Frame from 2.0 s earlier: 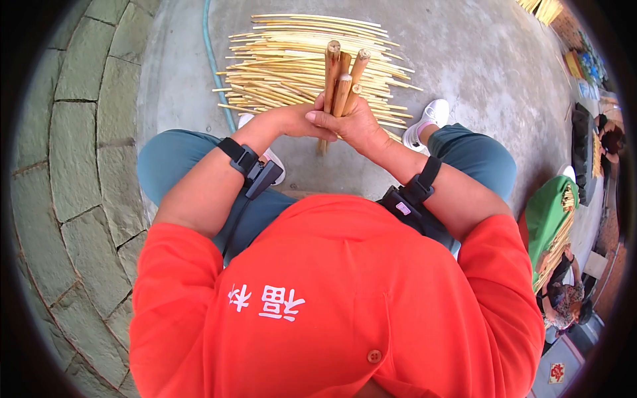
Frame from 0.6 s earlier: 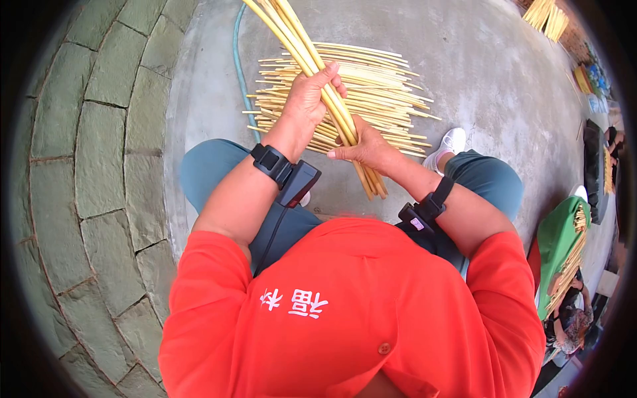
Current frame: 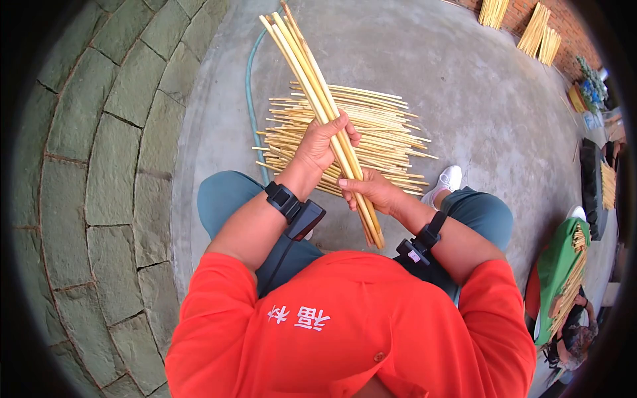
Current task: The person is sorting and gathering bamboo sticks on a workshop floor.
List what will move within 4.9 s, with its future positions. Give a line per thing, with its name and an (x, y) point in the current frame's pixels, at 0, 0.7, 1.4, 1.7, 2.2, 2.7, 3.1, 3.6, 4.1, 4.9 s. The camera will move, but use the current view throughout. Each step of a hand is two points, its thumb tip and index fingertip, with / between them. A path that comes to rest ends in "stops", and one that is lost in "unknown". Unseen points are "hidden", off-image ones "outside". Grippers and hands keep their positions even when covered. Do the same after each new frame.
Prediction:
bundle of bamboo sticks: (331, 127) (329, 140) (321, 127) (321, 123) (333, 153) (346, 150) (336, 137) (352, 117) (337, 119) (346, 122)
left hand: (344, 112)/(344, 114) (329, 101)/(330, 107) (335, 107)/(325, 112) (331, 103)/(325, 110) (322, 99)/(318, 107) (327, 95)/(339, 101) (324, 87)/(325, 98) (346, 81)/(352, 75) (341, 87)/(343, 88) (322, 78)/(335, 73)
right hand: (340, 180)/(343, 183) (340, 187)/(343, 187) (340, 187)/(345, 176) (338, 186)/(346, 172) (362, 156)/(335, 181) (351, 194)/(353, 192) (359, 207)/(358, 198) (376, 196)/(375, 186) (363, 196)/(356, 185) (369, 182)/(373, 178)

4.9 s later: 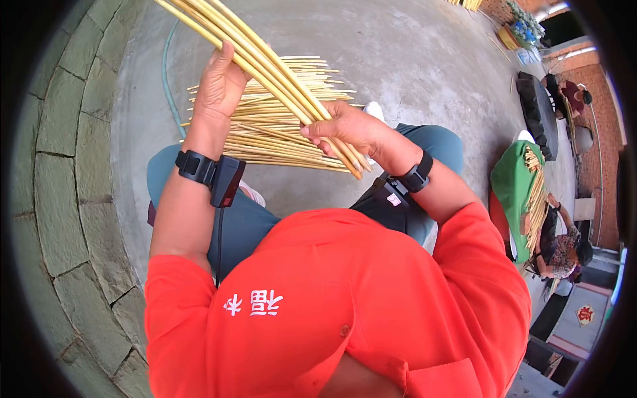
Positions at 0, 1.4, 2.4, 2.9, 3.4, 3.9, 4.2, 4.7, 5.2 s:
bundle of bamboo sticks: (271, 75) (409, 161) (411, 167) (412, 165) (414, 162) (414, 163) (411, 123) stops
left hand: (242, 37)/(256, 33) (295, 83)/(289, 82) (292, 85)/(287, 82) (295, 86)/(289, 83) (300, 87)/(293, 84) (298, 86)/(292, 84) (289, 76)/(286, 73) (238, 50)/(240, 52) (200, 41)/(204, 41)
right hand: (304, 129)/(307, 125) (392, 181)/(404, 186) (405, 189)/(409, 187) (389, 181)/(410, 178) (399, 182)/(414, 180) (396, 184)/(412, 183) (406, 176)/(421, 176) (481, 85)/(469, 79) (300, 124)/(304, 127)

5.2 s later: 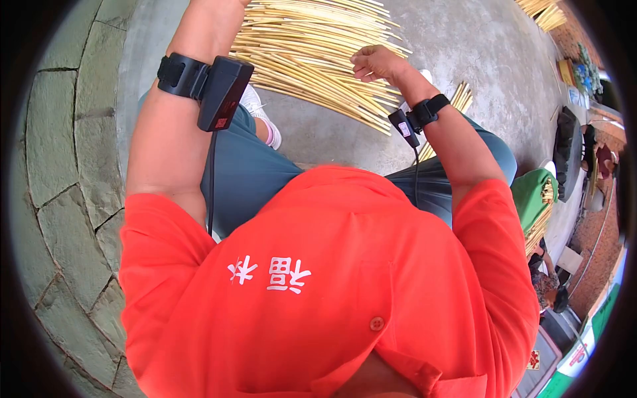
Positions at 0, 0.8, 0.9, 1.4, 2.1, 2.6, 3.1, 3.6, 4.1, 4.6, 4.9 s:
thin pale bamboo stick: hidden hidden hidden (321, 62) (305, 79) hidden hidden hidden hidden hidden hidden
right hand: (347, 64)/(350, 68) (339, 87)/(340, 84) (338, 91)/(339, 89) (327, 71)/(330, 66) (313, 84)/(313, 80) (317, 73)/(317, 65) (321, 76)/(317, 69) (321, 53)/(325, 40) (307, 83)/(299, 67) (308, 99)/(296, 90) (307, 100)/(295, 91)

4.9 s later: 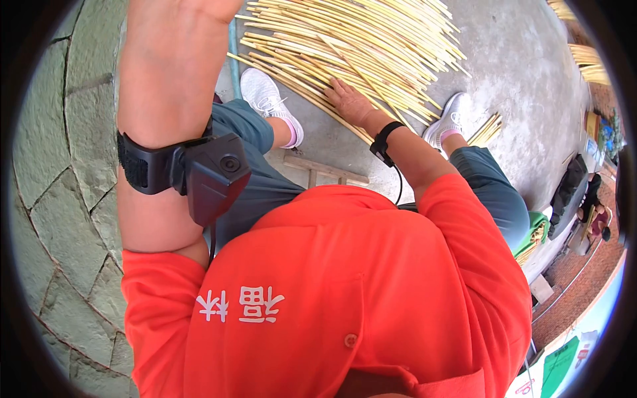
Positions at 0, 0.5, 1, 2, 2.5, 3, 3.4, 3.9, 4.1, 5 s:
thick yellow bamboo stick: hidden hidden hidden (349, 68) (345, 64) (337, 56) (321, 42) (278, 14) outside outside
slender pale bamboo stick: (370, 84) (370, 84) (370, 84) hidden hidden hidden (364, 87) (355, 86) (352, 75) (373, 85)
right hand: (338, 102)/(327, 88) (335, 114)/(328, 109) (356, 94)/(357, 92) (353, 73)/(358, 71) unknown

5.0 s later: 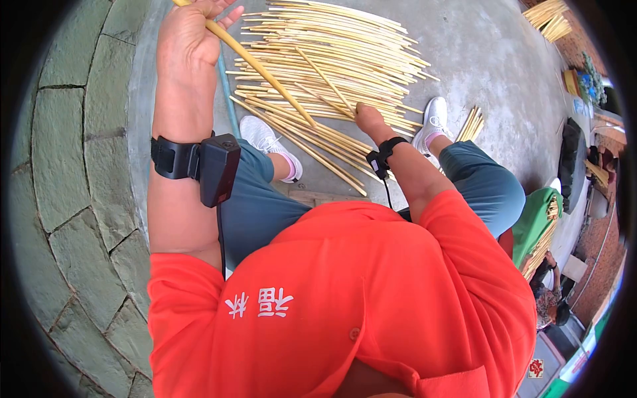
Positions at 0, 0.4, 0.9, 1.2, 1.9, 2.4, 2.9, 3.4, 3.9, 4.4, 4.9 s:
thick yellow bamboo stick: (221, 34) (235, 35) (235, 29) (202, 33) (203, 27) (221, 24) (254, 27) (211, 27) (219, 24) (236, 22) (252, 32)
left hand: (218, 2)/outside outside outside outside outside outside (264, 5)/outside outside outside outside outside
right hand: (354, 113)/(356, 110) (347, 129)/(345, 124) (323, 138)/(316, 122) (338, 120)/(333, 105) (334, 105)/(333, 92) (328, 126)/(331, 107) (342, 102)/(339, 96) (344, 98)/(342, 95) (343, 97)/(342, 94) (348, 96)/(346, 92) (299, 44)/(301, 39)

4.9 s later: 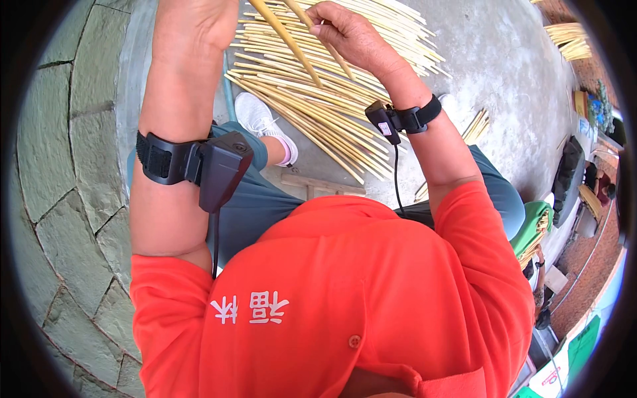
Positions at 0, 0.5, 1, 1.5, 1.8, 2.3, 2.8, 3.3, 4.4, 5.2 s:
thick yellow bamboo stick: (259, 6) outside (183, 2) outside outside outside (222, 1) outside outside (212, 1)
tan bamboo stick: (302, 16) outside outside outside outside outside outside outside outside (223, 0)
pair of thin bamboo sticks: hidden hidden hidden hidden hidden (341, 73) (348, 25) outside outside outside
right hand: (314, 24)/(316, 19) (348, 74)/(352, 58) (343, 83)/(349, 68) (346, 78)/(348, 68) (349, 65)/(348, 63) (349, 73)/(348, 70) (358, 40)/(360, 44) (344, 13)/(318, 55) (350, 70)/(354, 55) (351, 63)/(349, 60)

